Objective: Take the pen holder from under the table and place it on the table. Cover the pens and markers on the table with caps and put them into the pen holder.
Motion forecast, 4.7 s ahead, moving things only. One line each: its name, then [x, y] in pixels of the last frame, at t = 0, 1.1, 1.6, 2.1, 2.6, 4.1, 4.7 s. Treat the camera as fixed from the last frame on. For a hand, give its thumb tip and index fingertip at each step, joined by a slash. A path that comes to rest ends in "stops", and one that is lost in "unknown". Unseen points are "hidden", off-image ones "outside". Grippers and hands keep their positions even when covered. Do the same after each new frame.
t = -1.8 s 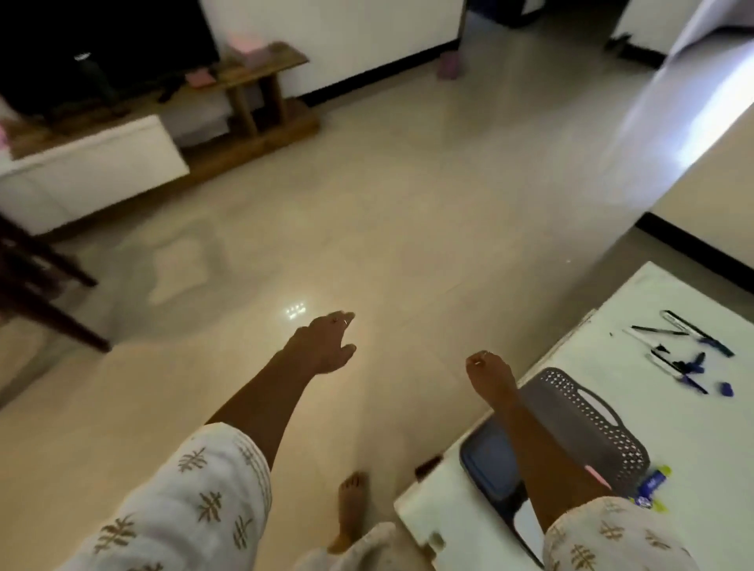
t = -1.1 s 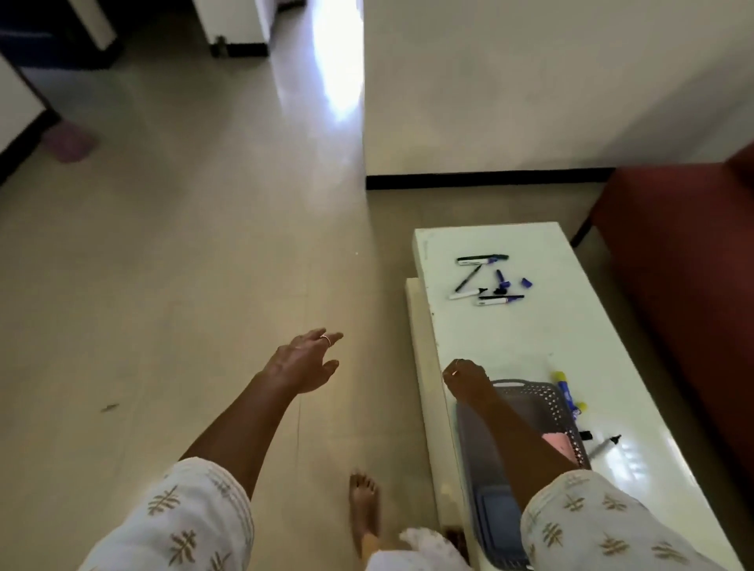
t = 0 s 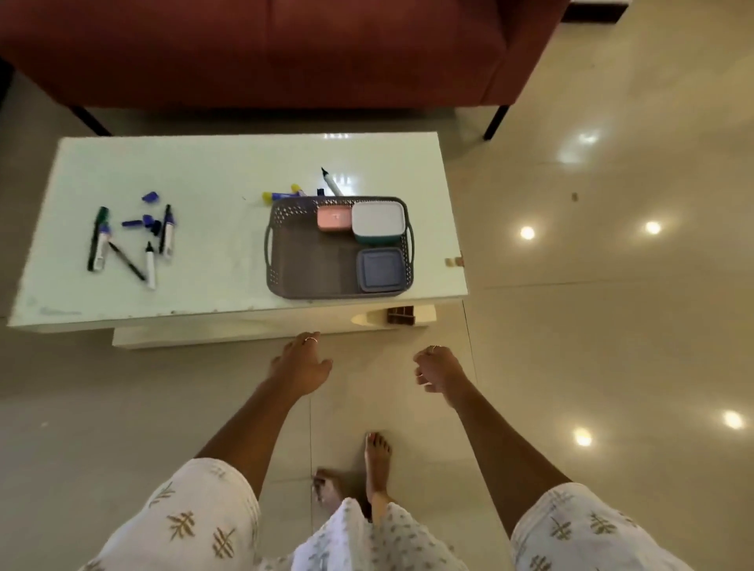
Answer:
pink-brown pen holder: [401, 316] [398, 318] [405, 339] [391, 368] [280, 371] [205, 248] [205, 248]
left hand: [330, 359]/[316, 328] [370, 329]/[371, 322] [342, 351]/[341, 345] [318, 373]/[317, 365] [227, 345]/[225, 334] [103, 322]/[107, 314] [87, 315]/[90, 311]
right hand: [421, 364]/[413, 368] [402, 325]/[401, 320] [414, 356]/[412, 356] [406, 384]/[409, 383] [307, 378]/[305, 372] [175, 302]/[167, 309] [135, 252]/[147, 267]

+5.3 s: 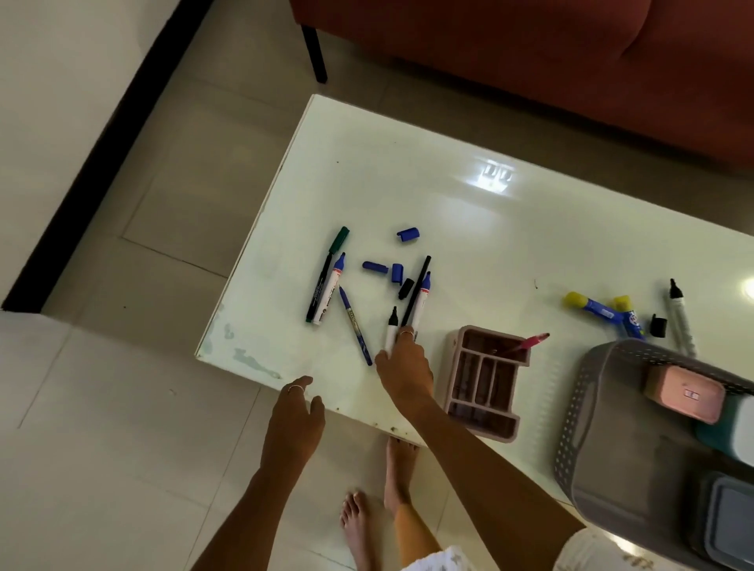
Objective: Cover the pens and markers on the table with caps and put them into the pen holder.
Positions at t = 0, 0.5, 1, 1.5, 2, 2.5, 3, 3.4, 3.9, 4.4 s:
white marker with black tip: [391, 336] [415, 343] [432, 354] [437, 363] [439, 375] [462, 377] [454, 389] [466, 419] [525, 370] [500, 343]
black marker cap: [405, 288] [405, 288] [412, 293] [420, 299] [443, 318] [454, 342] [458, 363] [471, 389] [559, 386] [515, 340]
left hand: [314, 396]/[311, 377] [388, 306]/[388, 286] [422, 283]/[410, 273] [422, 297]/[424, 283] [441, 324]/[449, 301] [454, 323]/[453, 323] [462, 337]/[465, 340] [469, 364]/[475, 369] [409, 365]/[419, 363] [393, 371]/[405, 371]
right hand: [384, 350]/[399, 328] [408, 352]/[411, 342] [427, 360]/[432, 351] [434, 366]/[444, 348] [434, 393]/[446, 367] [456, 389]/[465, 368] [453, 396]/[461, 380] [465, 415]/[454, 416] [533, 374]/[530, 360] [504, 342]/[505, 328]

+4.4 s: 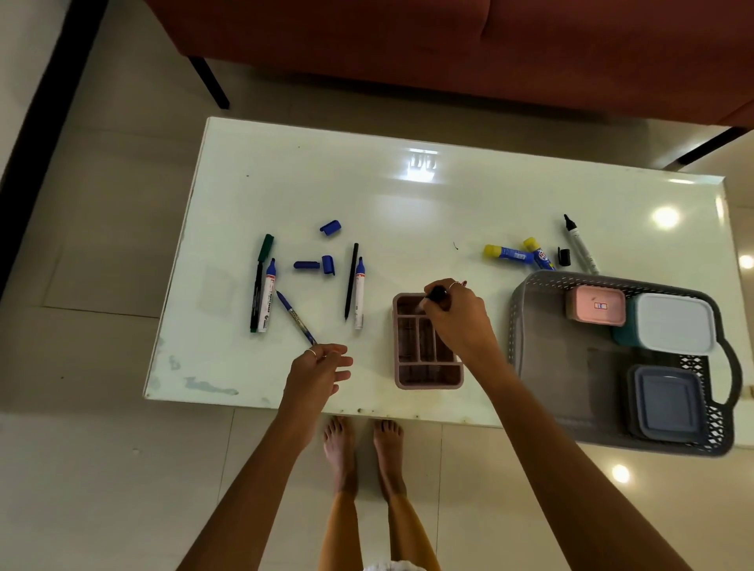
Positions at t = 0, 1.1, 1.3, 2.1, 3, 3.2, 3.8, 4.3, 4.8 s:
white marker with blue tip: [359, 294] [355, 271] [356, 273] [357, 297] [360, 321] [365, 327] [372, 341] [374, 346] [423, 331]
blue marker cap: [329, 265] [329, 265] [329, 265] hidden [345, 279] [348, 284] [356, 317] [366, 327] [435, 293]
left hand: [336, 351]/[348, 348] [286, 340]/[299, 339] [285, 324]/[297, 323] [334, 256]/[324, 242] [343, 278]/[347, 268] [346, 286]/[351, 274] [345, 301]/[351, 298] [358, 309]/[360, 308] [341, 311]/[345, 306]
right hand: [427, 298]/[428, 286] [351, 294]/[351, 280] [354, 293]/[364, 266] [346, 301]/[362, 283] [352, 335]/[364, 303] [359, 340]/[370, 307] [364, 330]/[366, 323] [370, 339]/[370, 332] [424, 309]/[424, 302]

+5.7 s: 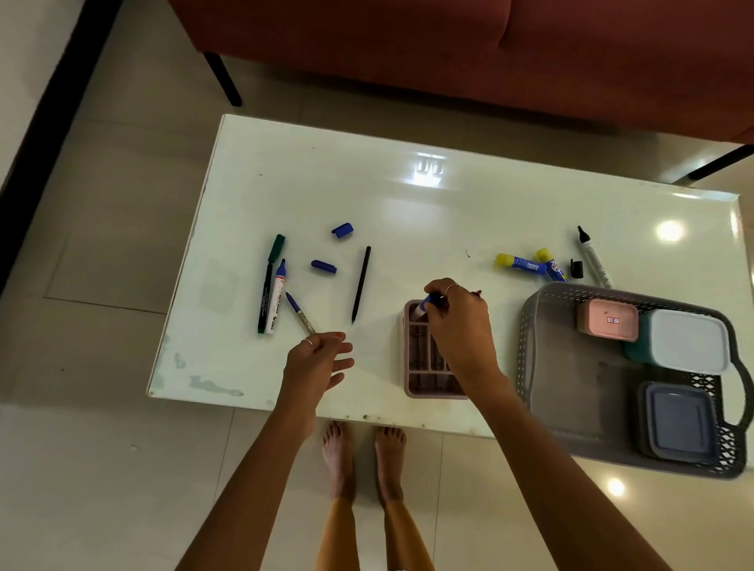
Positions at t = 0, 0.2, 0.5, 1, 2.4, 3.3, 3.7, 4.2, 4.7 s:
white marker with blue tip: [422, 310] [429, 311] [430, 310] hidden [439, 318] stops
blue marker cap: [437, 300] [445, 304] [447, 303] hidden [463, 318] stops
white marker with blue tip: [276, 297] [276, 297] [276, 297] [276, 297] [328, 265] [388, 277] [392, 296] [385, 330] [382, 338]
blue marker cap: [342, 231] [342, 231] [342, 231] [342, 231] [342, 231] [348, 234] [358, 262] [357, 289] [367, 306]
left hand: [338, 340]/[345, 336] [337, 342]/[344, 338] [335, 341]/[342, 337] [312, 337]/[322, 335] [276, 265]/[282, 267] [355, 237]/[351, 227] [356, 267]/[365, 250] [352, 292]/[362, 274] [354, 297]/[366, 287]
right hand: [436, 303]/[428, 286] [449, 306]/[441, 291] [453, 303]/[445, 285] [428, 290]/[416, 280] [324, 260]/[324, 270] [384, 272]/[388, 272] [386, 295]/[387, 301] [379, 326]/[380, 330] [374, 326]/[381, 325]

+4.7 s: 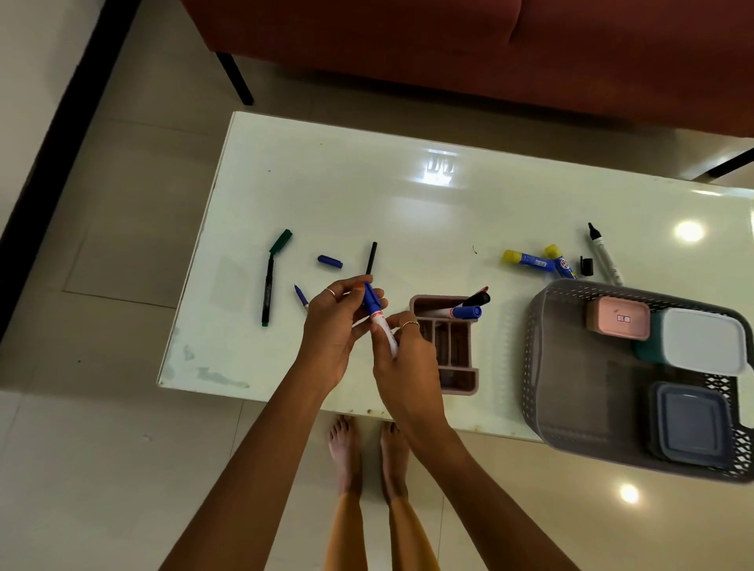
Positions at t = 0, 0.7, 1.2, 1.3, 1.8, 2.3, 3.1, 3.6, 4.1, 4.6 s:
white marker with blue tip: [384, 330] [380, 351] [449, 339] [463, 314] [451, 302] [435, 310] stops
blue marker cap: [370, 299] [373, 327] [470, 298] [498, 303] [475, 296] [448, 304] stops
white marker with black tip: [604, 254] [604, 254] [604, 254] [604, 254] [604, 254] [604, 254] [604, 254] [605, 247] [641, 225] [658, 237]
left hand: [358, 290]/[370, 280] [366, 310]/[376, 305] [374, 325]/[375, 315] [366, 332]/[365, 321] [359, 335]/[359, 325] [357, 336]/[359, 327] [472, 240]/[481, 234] [565, 225]/[568, 220] [603, 264]/[590, 234] [595, 270]/[587, 252]
right hand: [376, 318]/[384, 318] [374, 336]/[376, 341] [447, 319]/[447, 325] [467, 308]/[467, 307] [456, 299]/[459, 284] [447, 303]/[449, 290] [613, 274]/[608, 259] [619, 254]/[627, 247] [653, 233]/[652, 229] [672, 241]/[666, 233]

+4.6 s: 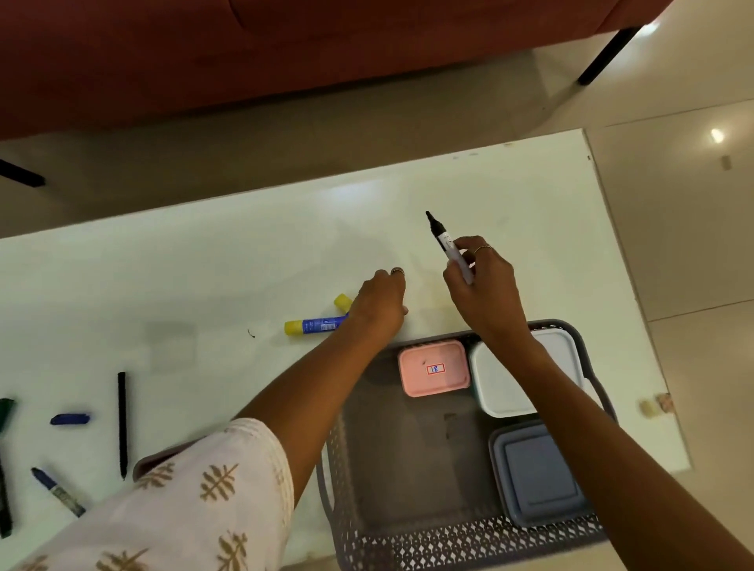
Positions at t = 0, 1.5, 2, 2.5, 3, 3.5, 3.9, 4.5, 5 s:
white marker with black tip: [450, 248] outside outside outside outside outside [209, 565] stops
black marker cap: hidden outside outside outside [191, 559] [199, 564] [226, 566] stops
thin blue pen: [59, 493] [59, 493] [59, 493] [59, 493] [59, 493] [59, 493] [59, 493] [59, 493] [43, 483]
left hand: [404, 303]/[394, 279] outside outside/[2, 570] [28, 537]/[74, 565] [45, 544]/[85, 560] outside outside outside outside/[15, 560]
right hand: [454, 260]/[452, 246] outside outside outside outside/[190, 569] outside/[196, 552] outside/[219, 540] outside [50, 521]/[51, 473]

